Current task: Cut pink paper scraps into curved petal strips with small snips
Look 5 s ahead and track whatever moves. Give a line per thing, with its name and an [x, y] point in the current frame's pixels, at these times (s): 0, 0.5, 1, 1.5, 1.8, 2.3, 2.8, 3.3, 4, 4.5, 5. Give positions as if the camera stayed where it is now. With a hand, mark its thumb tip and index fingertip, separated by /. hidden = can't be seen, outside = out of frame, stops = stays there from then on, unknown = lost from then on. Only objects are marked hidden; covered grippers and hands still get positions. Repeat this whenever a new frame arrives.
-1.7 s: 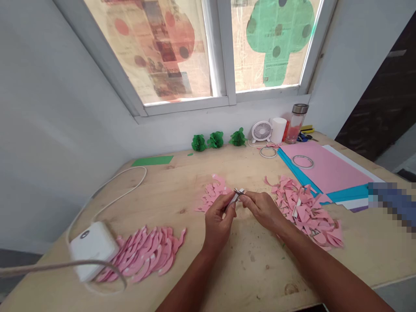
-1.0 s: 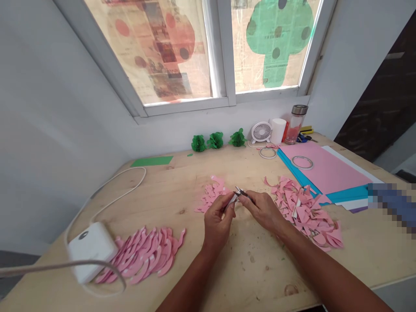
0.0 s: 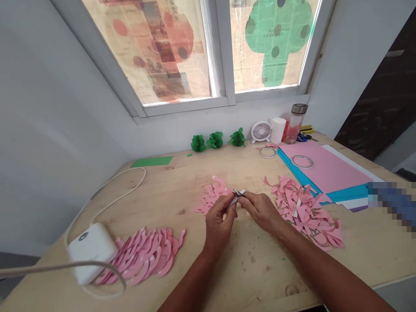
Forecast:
small black snips: [240, 194] [240, 194] [242, 194] [241, 196] [241, 197] [240, 197] [240, 195] [248, 191] [255, 186] [247, 193] [238, 204]
curved pink paper cutout: [235, 199] [235, 200] [232, 197] [232, 195] [232, 195] [232, 195] [233, 196] [237, 202] [254, 203] [235, 196] [228, 203]
left hand: [236, 207]/[237, 194] [237, 206]/[237, 194] [232, 204]/[232, 192] [233, 204]/[231, 192] [233, 204]/[231, 193] [233, 204]/[231, 194] [234, 204]/[232, 194] [239, 208]/[240, 197] [264, 208]/[267, 205] [232, 199]/[233, 194] [227, 203]/[229, 199]
right hand: [239, 199]/[239, 207] [238, 199]/[240, 207] [239, 199]/[243, 206] [237, 201]/[240, 207] [237, 201]/[240, 208] [237, 201]/[240, 208] [238, 198]/[241, 206] [243, 196]/[250, 198] [250, 190]/[258, 192] [241, 199]/[250, 199] [235, 211]/[244, 208]

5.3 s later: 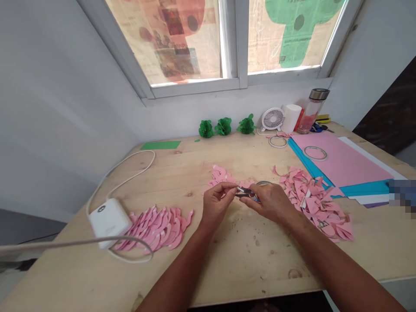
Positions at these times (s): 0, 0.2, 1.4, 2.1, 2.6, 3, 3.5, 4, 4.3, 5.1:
small black snips: [246, 192] [246, 193] [247, 194] [246, 193] [247, 193] [246, 194] [251, 190] [259, 183] [259, 186] hidden
right hand: [242, 200]/[251, 197] [242, 199]/[251, 197] [243, 200]/[253, 197] [242, 200]/[252, 198] [243, 199]/[253, 198] [242, 200]/[253, 198] [247, 194]/[256, 194] [258, 188]/[266, 188] [259, 189]/[266, 190] [248, 192]/[244, 193]

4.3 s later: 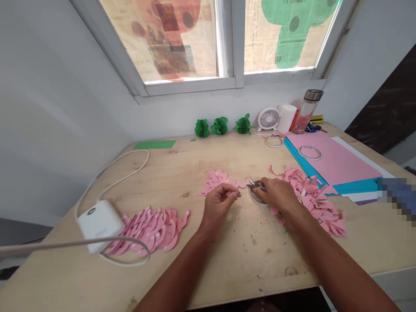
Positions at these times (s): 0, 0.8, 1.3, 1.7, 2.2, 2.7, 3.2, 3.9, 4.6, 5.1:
curved pink paper cutout: [238, 192] [238, 188] [239, 190] [241, 188] [238, 192] [241, 177] [241, 178] [242, 178] stops
left hand: [239, 193]/[237, 193] [238, 192]/[237, 193] [239, 195]/[238, 196] [238, 192]/[240, 189] [239, 198]/[228, 172] [236, 190]/[235, 192] [239, 193]/[240, 195] stops
right hand: [256, 188]/[263, 189] [245, 192]/[241, 192] [244, 194]/[243, 197] [247, 191]/[247, 193] [243, 194]/[241, 197] [246, 185]/[246, 188] [243, 192]/[241, 196] stops

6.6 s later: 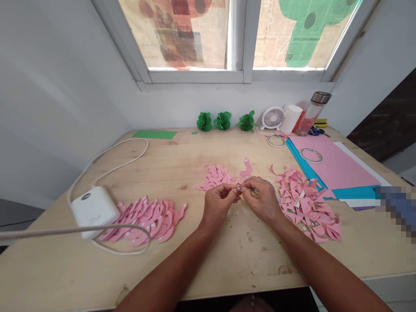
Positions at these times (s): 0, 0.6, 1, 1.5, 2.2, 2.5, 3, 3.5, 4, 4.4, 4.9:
curved pink paper cutout: [246, 174] [246, 174] [244, 173] [242, 173] [239, 175] [241, 175] [236, 179] [228, 186] [231, 194] [235, 202] [243, 206]
left hand: [239, 191]/[240, 192] [239, 191]/[239, 192] [238, 190]/[238, 189] [237, 188]/[238, 187] [241, 189]/[238, 192] [238, 187]/[235, 182] [236, 186]/[230, 172] [232, 185]/[232, 184] [233, 184]/[231, 184] [243, 192]/[239, 190] [250, 201]/[247, 204]
right hand: [244, 189]/[242, 194] [245, 189]/[242, 194] [246, 187]/[242, 191] [246, 181]/[244, 181] [245, 183]/[242, 190] [246, 184]/[245, 190] [240, 189]/[244, 196] [236, 192]/[237, 200] [242, 187]/[243, 199] [254, 178]/[251, 181] [244, 187]/[246, 193]

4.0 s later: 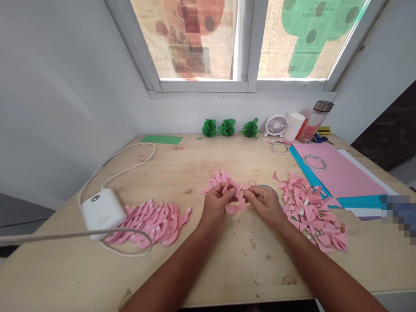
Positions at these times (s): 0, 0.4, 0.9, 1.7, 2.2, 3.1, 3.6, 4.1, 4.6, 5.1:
curved pink paper cutout: [236, 199] [240, 207] [247, 211] [241, 207] [240, 207] [239, 205] [238, 207] [238, 206] [238, 204] [240, 203]
left hand: [237, 190]/[236, 190] [247, 198]/[244, 196] [254, 206]/[251, 209] [248, 201]/[244, 205] [248, 201]/[243, 204] [246, 198]/[242, 202] [245, 198]/[239, 202] [245, 197]/[239, 201] [246, 197]/[241, 199] [247, 198]/[243, 200]
right hand: [246, 192]/[247, 204] [258, 184]/[255, 187] [248, 193]/[250, 199] [260, 186]/[257, 186] [258, 185]/[253, 186] [250, 187]/[249, 190] [252, 185]/[252, 189] [255, 184]/[256, 188] [260, 179]/[260, 183] [259, 181]/[256, 183]

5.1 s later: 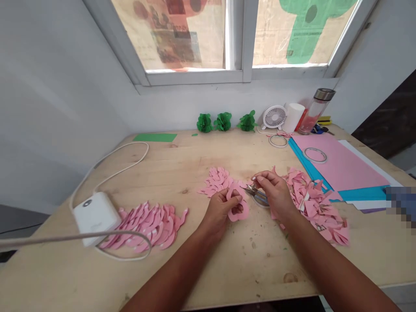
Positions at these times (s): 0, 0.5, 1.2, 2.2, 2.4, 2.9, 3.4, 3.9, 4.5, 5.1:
curved pink paper cutout: [237, 203] [235, 202] [240, 209] [241, 207] [241, 207] [241, 207] [238, 209] [237, 210] [239, 209] [244, 215]
left hand: [244, 197]/[240, 200] [242, 196]/[238, 194] [244, 195]/[242, 197] [236, 191]/[235, 190] [235, 190]/[235, 190] [233, 189]/[235, 190] [233, 188]/[234, 191] [232, 189]/[232, 193] [235, 191]/[234, 195] [243, 196]/[242, 199]
right hand: [257, 179]/[254, 181] [245, 189]/[239, 190] [243, 190]/[237, 191] [241, 192]/[232, 189] [241, 193]/[232, 188] [242, 193]/[233, 188] [241, 196]/[230, 188] [241, 197]/[230, 188] [246, 194]/[235, 189] [244, 192]/[244, 197]

